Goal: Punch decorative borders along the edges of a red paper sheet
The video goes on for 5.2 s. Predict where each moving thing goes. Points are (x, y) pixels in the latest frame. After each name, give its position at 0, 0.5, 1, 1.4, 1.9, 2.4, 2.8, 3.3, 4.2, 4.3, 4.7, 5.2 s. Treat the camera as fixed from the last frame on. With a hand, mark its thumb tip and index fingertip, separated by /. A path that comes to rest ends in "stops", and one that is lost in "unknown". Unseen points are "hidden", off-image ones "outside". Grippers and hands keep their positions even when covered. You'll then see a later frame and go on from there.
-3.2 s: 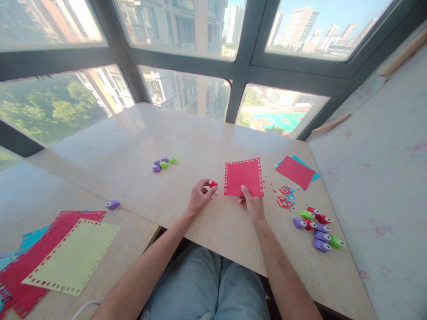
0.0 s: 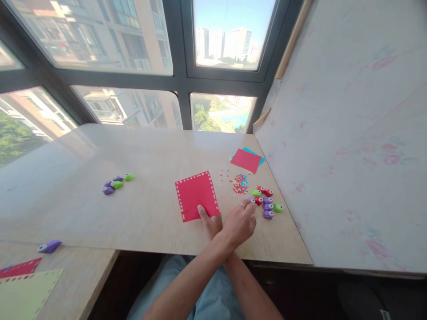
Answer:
red paper sheet with punched border: hidden hidden (214, 190) (209, 190) (190, 198) (184, 208) (185, 212) (204, 197) (204, 200) (203, 199) (201, 197) (198, 199)
green craft punch: (129, 178) (129, 178) (129, 178) (129, 178) (129, 178) (129, 178) (129, 178) (129, 178) (144, 180) (145, 180) (150, 182) (154, 183)
left hand: (254, 216)/(258, 208) (234, 224)/(243, 222) (214, 233)/(220, 228) (199, 207)/(202, 207) (174, 205)/(179, 199) (168, 198)/(174, 197) (171, 199)/(176, 204) (133, 187)/(134, 184) (140, 179)/(139, 179) (141, 179)/(139, 178) (153, 183)/(152, 177) (156, 184)/(156, 179)

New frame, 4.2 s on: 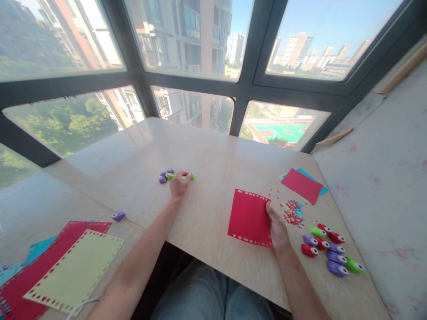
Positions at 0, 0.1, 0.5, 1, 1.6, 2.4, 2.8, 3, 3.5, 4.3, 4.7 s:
red paper sheet with punched border: (251, 218) (250, 216) (248, 213) (246, 214) (245, 216) (240, 222) stops
green craft punch: (191, 177) (193, 177) (197, 180) (199, 182) (203, 188) (216, 197) stops
left hand: (189, 175)/(188, 174) (190, 175)/(188, 173) (199, 182)/(199, 176) (201, 184)/(201, 178) (205, 190)/(205, 184) (215, 200)/(219, 194) stops
right hand: (266, 205)/(261, 204) (267, 205)/(262, 204) (267, 206)/(263, 205) (267, 207)/(266, 205) (266, 209)/(266, 208) (254, 210)/(253, 204) (246, 205)/(245, 204) stops

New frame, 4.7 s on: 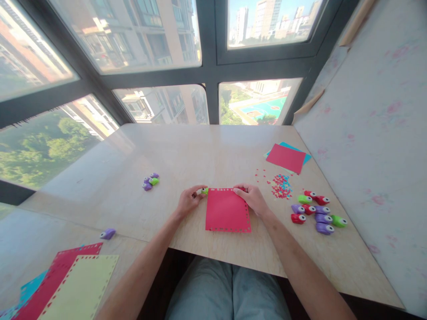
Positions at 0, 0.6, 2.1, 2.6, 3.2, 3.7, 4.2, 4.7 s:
left hand: (204, 194)/(206, 188) (205, 193)/(206, 187) (205, 195)/(208, 190) (207, 195)/(209, 189) (208, 194)/(209, 190) (205, 190)/(204, 186) (208, 189)/(196, 197) (209, 191)/(199, 196)

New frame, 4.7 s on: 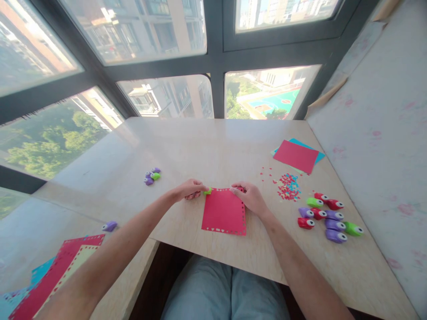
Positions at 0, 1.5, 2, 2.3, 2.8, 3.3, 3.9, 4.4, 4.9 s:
green craft punch: (207, 191) (208, 191) (207, 191) (207, 191) (206, 191) (206, 188) (190, 180) (256, 203) (317, 245)
left hand: (209, 189)/(199, 193) (210, 189)/(199, 185) (209, 190)/(199, 187) (208, 189)/(198, 186) (206, 187)/(202, 184) (212, 191)/(207, 187) (196, 181)/(190, 182) (256, 210)/(254, 206) (314, 250)/(311, 244)
right hand: (232, 189)/(231, 187) (232, 188)/(231, 188) (232, 189)/(232, 188) (232, 189)/(232, 188) (235, 189)/(234, 188) (241, 190)/(240, 187) (240, 191)/(239, 188) unknown

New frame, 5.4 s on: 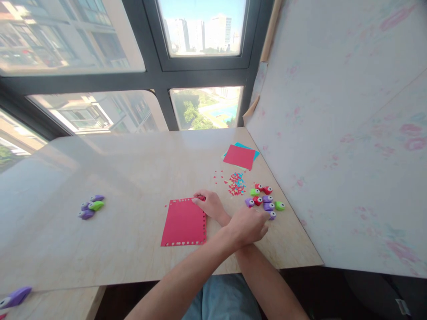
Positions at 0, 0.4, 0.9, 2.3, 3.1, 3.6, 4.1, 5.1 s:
red paper sheet with punched border: (185, 222) (185, 222) (188, 223) (189, 224) (187, 225) (188, 229) (183, 236) (191, 234)
purple craft punch: (86, 214) (86, 214) (86, 214) (94, 224) (149, 223) (163, 217) stops
left hand: (267, 226)/(266, 225) outside (99, 254)/(110, 259) (98, 227)/(94, 221) (155, 223)/(152, 214) (164, 220)/(167, 210) (165, 221)/(167, 212) (165, 223)/(166, 214)
right hand: (194, 200)/(192, 198) (195, 200)/(193, 198) (194, 200)/(195, 198) (193, 203)/(198, 200) (192, 202)/(196, 197) (194, 207)/(197, 195) (189, 217)/(189, 198) (192, 212)/(194, 206)

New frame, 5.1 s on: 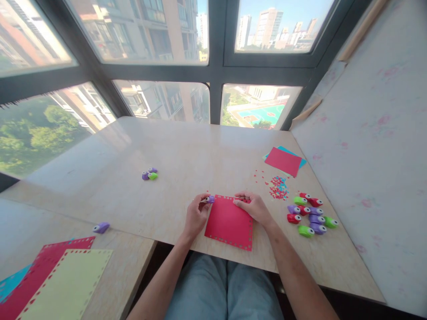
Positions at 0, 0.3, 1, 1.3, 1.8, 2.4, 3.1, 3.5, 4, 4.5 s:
red paper sheet with punched border: (230, 221) (229, 216) (236, 212) (239, 216) (239, 220) stops
left hand: (208, 204)/(210, 197) (210, 205)/(214, 197) (210, 205)/(212, 197) (210, 206)/(213, 198) (211, 206)/(214, 198) (211, 206)/(215, 199) (211, 206)/(215, 199) (211, 206)/(216, 199) (213, 207)/(218, 200) (214, 205)/(209, 190)
right hand: (234, 201)/(235, 196) (239, 197)/(240, 186) (245, 192)/(243, 192) (244, 196)/(241, 196) (243, 198)/(240, 198) (243, 198)/(240, 198) (244, 198)/(240, 198) (244, 198)/(240, 198) (241, 199)/(237, 199) (240, 198)/(237, 198)

